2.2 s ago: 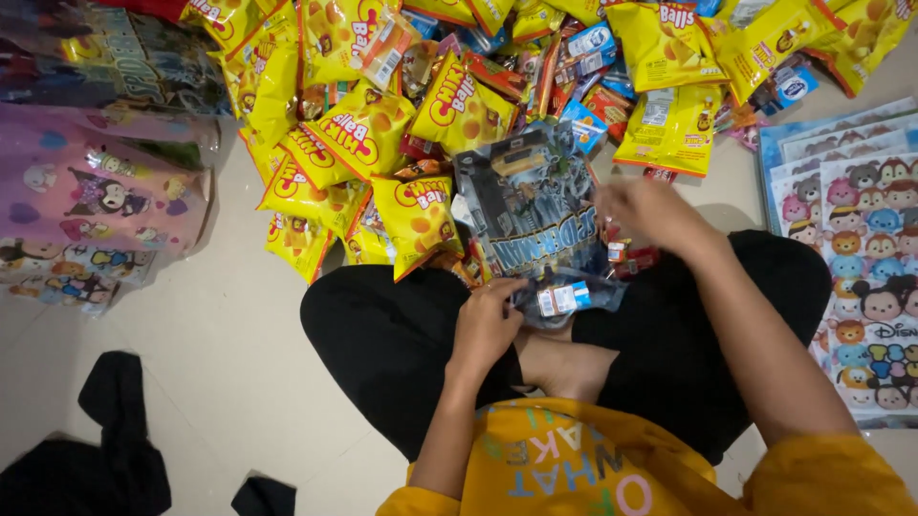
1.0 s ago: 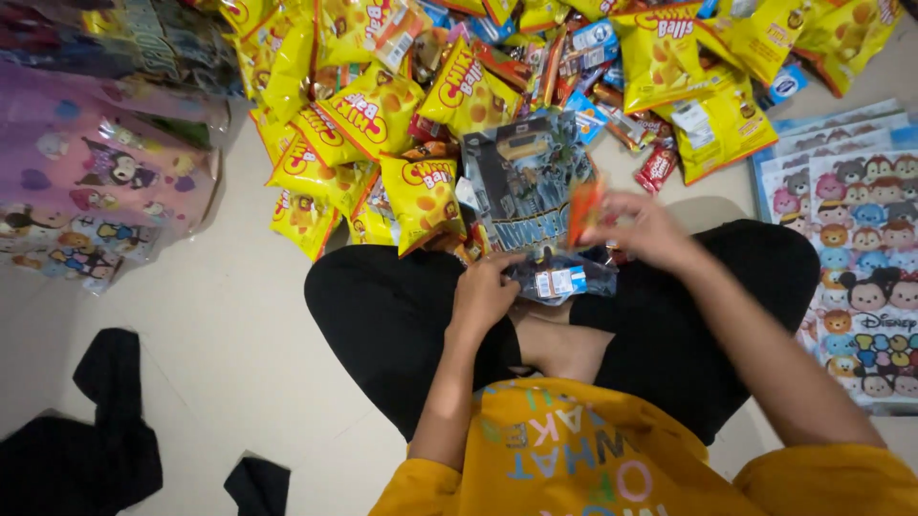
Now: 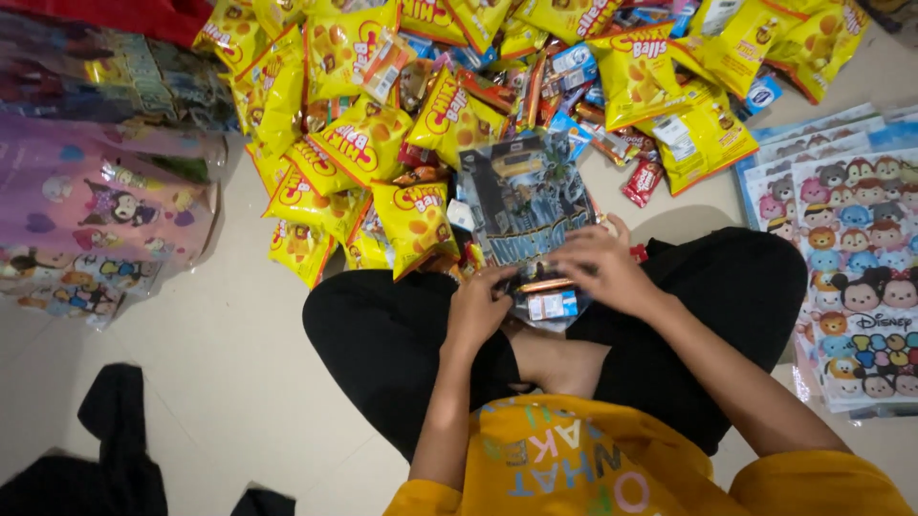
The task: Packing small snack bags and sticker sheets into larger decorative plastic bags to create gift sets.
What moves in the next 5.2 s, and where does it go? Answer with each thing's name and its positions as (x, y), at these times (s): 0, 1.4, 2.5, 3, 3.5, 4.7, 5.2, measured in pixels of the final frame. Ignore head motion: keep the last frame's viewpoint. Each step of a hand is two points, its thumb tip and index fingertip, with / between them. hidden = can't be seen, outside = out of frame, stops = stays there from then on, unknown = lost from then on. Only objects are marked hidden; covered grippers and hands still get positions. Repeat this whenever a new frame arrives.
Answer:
Spider-Man plastic gift bag: (528, 215) (534, 218) (503, 210) (514, 223) stops
small blue milk carton: (552, 305) (554, 308) (511, 290) (515, 311) stops
red Good Time cookie packet: (643, 181) (553, 285) (496, 268) (515, 287) stops
red Good Time cookie packet: hidden hidden (589, 240) (589, 240) (589, 240) (593, 230) (601, 195)
orange and white wafer bar: hidden hidden (584, 198) (584, 198) (584, 198) (611, 191) (627, 177)
left hand: (506, 300)/(518, 270) (509, 299)/(520, 269) (456, 286)/(470, 255) (466, 295)/(481, 269) stops
right hand: (559, 269)/(551, 263) (564, 284)/(564, 281) (542, 280)/(499, 255) (565, 297)/(531, 276) (642, 209)/(635, 191) (585, 271)/(596, 209) (598, 242)/(594, 210)

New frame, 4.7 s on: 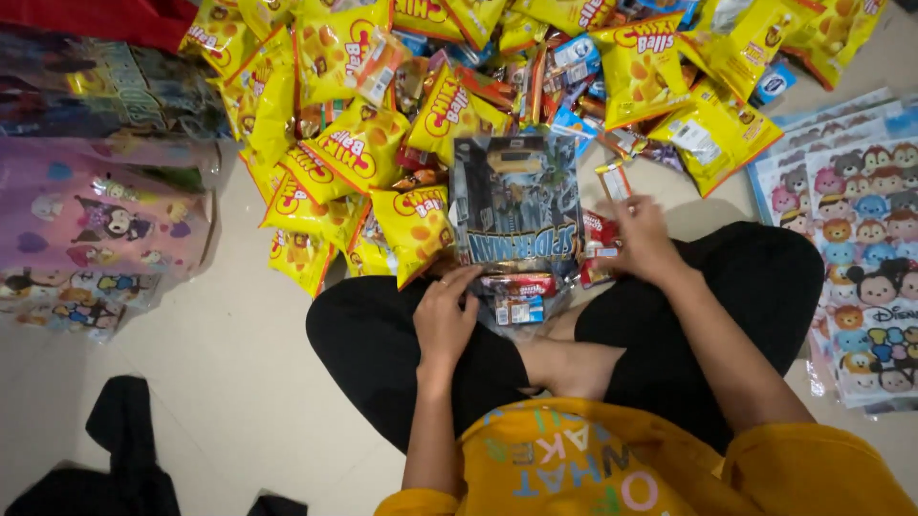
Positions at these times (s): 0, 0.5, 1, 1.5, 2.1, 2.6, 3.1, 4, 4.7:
Spider-Man plastic gift bag: (516, 222) (515, 221) (516, 221) (520, 221) (517, 215) (519, 219) (529, 217) (523, 219) (536, 219)
yellow Chiki Balls snack bag: (713, 135) (713, 135) (713, 135) (713, 135) (713, 135) (713, 135) (730, 124) (659, 190) (553, 288)
red Good Time cookie packet: (600, 229) (607, 190) (606, 186) (619, 190) (634, 194) stops
orange and white wafer bar: (617, 186) (633, 169) (651, 172) stops
yellow-orange cracker packet: hidden hidden hidden (641, 171) (514, 297) (518, 301) (527, 298) (522, 296) hidden
right hand: (591, 268)/(601, 204) (604, 237)/(599, 204) (589, 214)/(588, 193) (626, 190)/(632, 179) (536, 312)/(521, 287) (580, 200)/(577, 177) (690, 178)/(724, 117) (664, 223)/(666, 196) (577, 290)/(570, 269)

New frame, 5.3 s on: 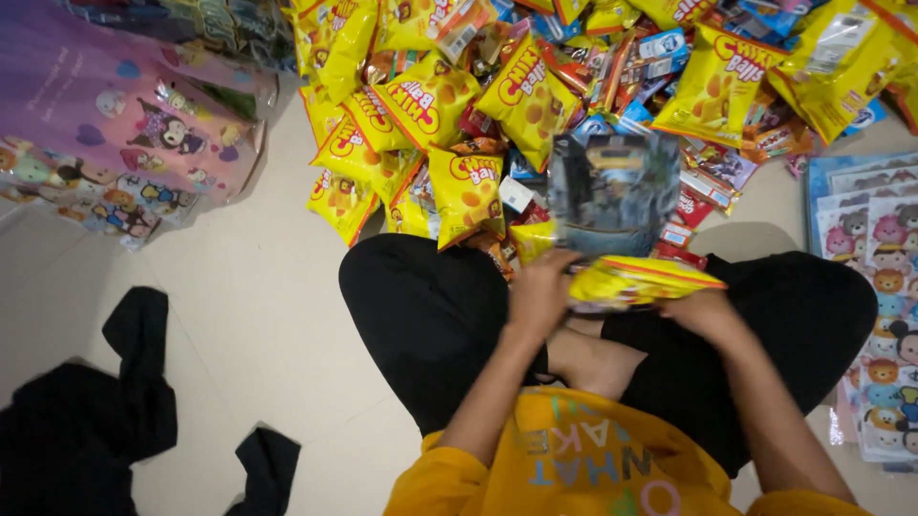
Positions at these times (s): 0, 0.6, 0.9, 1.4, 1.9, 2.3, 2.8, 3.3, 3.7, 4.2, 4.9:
Spider-Man plastic gift bag: (611, 208) (596, 199) (568, 202) (573, 185) (563, 183) (569, 174) (565, 192) (567, 191) (568, 190) (570, 202) (597, 170)
yellow Chiki Balls snack bag: (638, 281) (632, 271) (595, 275) (576, 242) (569, 237) (571, 242) (573, 253) (571, 251) (571, 253) (590, 263) (618, 132)
left hand: (559, 276)/(582, 256) (557, 278)/(576, 261) (526, 284)/(541, 267) (522, 281)/(538, 260) (529, 267)/(541, 258) (522, 282)/(535, 265) (539, 291)/(543, 268) (531, 288)/(540, 266) (530, 289)/(540, 267) (532, 292)/(549, 266) (507, 197)/(547, 156)
right hand: (655, 295)/(661, 292) (653, 285)/(655, 274) (622, 291)/(618, 287) (610, 69)/(583, 51) (590, 63)/(573, 45) (598, 54)/(599, 36) (562, 263)/(554, 245) (583, 295)/(572, 284) (607, 275)/(609, 266) (616, 287)/(620, 269) (694, 169)/(678, 128)

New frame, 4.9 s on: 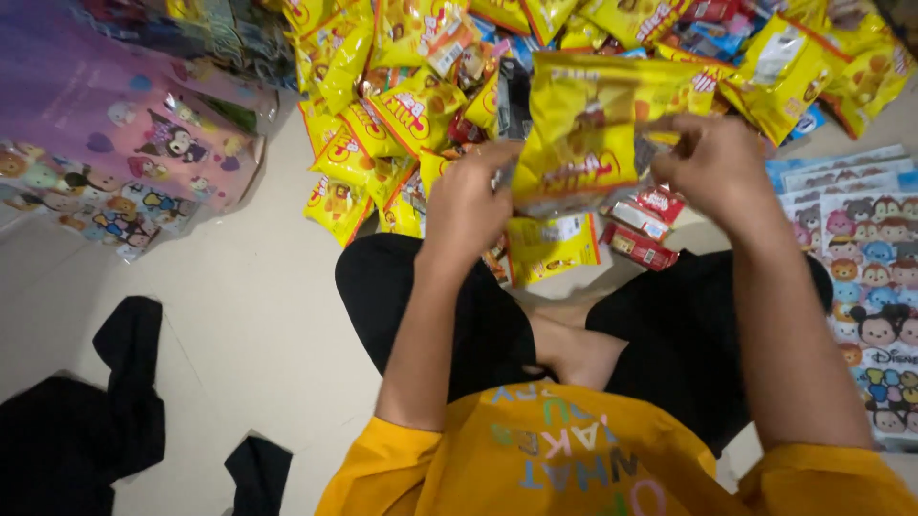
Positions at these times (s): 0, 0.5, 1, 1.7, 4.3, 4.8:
Spider-Man plastic gift bag: (574, 165) (566, 87) (558, 112) outside (282, 45) (282, 45)
yellow Chiki Balls snack bag: (588, 126) (569, 28) (553, 81) outside hidden hidden
Disney Tsum Tsum plastic gift bag: (872, 308) (872, 308) (872, 308) (872, 308) (872, 308) (865, 335)
left hand: (497, 187)/(530, 151) (470, 77)/(488, 75) (473, 62)/(507, 34) outside (396, 217)/(391, 198) unknown
right hand: (657, 163)/(641, 130) (666, 40)/(648, 16) (648, 31)/(625, 0) outside (824, 277)/(824, 307) (801, 284)/(817, 270)

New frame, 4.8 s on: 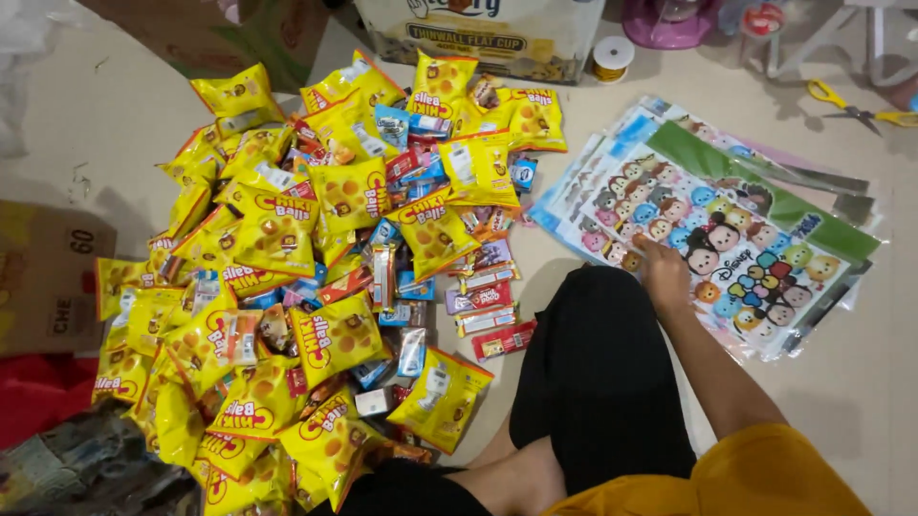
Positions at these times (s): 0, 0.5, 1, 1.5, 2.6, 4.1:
Disney Tsum Tsum plastic gift bag: (717, 251) (599, 225) (400, 450) (516, 422) (430, 420) (403, 380)
right hand: (641, 257)/(640, 240) (586, 239)/(591, 221) (458, 445)/(462, 461) (598, 452)/(615, 443) (459, 362)/(450, 368) (487, 407)/(474, 384)

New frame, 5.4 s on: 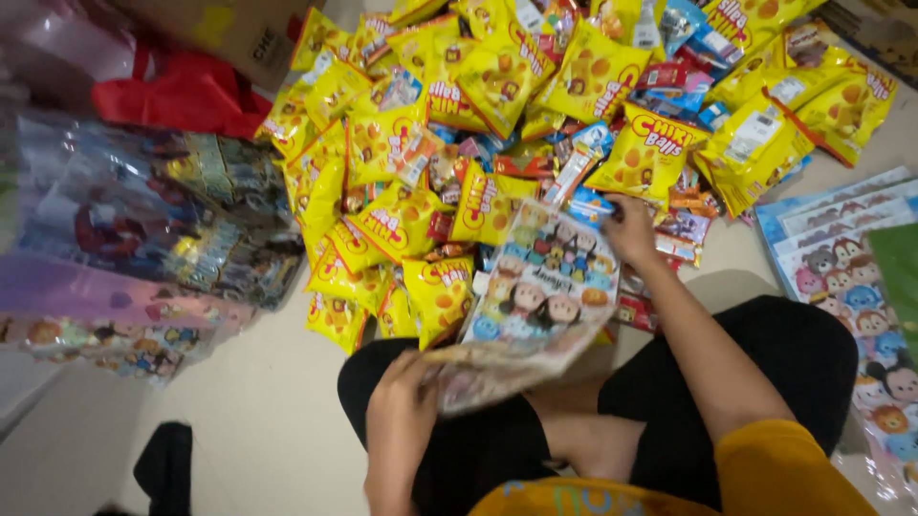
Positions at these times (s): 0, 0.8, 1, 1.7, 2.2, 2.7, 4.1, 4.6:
orange and white wafer bar: (677, 249) (677, 249) (677, 249) (677, 249) (677, 249) (677, 249) (656, 242) (565, 373)
Disney Tsum Tsum plastic gift bag: (534, 308) (567, 316) (576, 325) (578, 307) (560, 304) stops
small pink and blue milk carton: (591, 208) (650, 214) (657, 311) (557, 367) (581, 364) (596, 368) (591, 369) (574, 391)
left hand: (440, 378)/(443, 361) (513, 396)/(523, 364) (521, 390)/(541, 361) (522, 374)/(544, 349) (531, 381)/(547, 350) (536, 376)/(549, 348) (541, 363)/(545, 343) (531, 363)/(542, 342)
right hand: (603, 219)/(603, 199) (678, 201)/(642, 194) (656, 333)/(636, 293) (583, 378)/(579, 358) (628, 349)/(623, 333) (676, 263)/(669, 249) (675, 259)/(669, 246) (581, 381)/(581, 362)

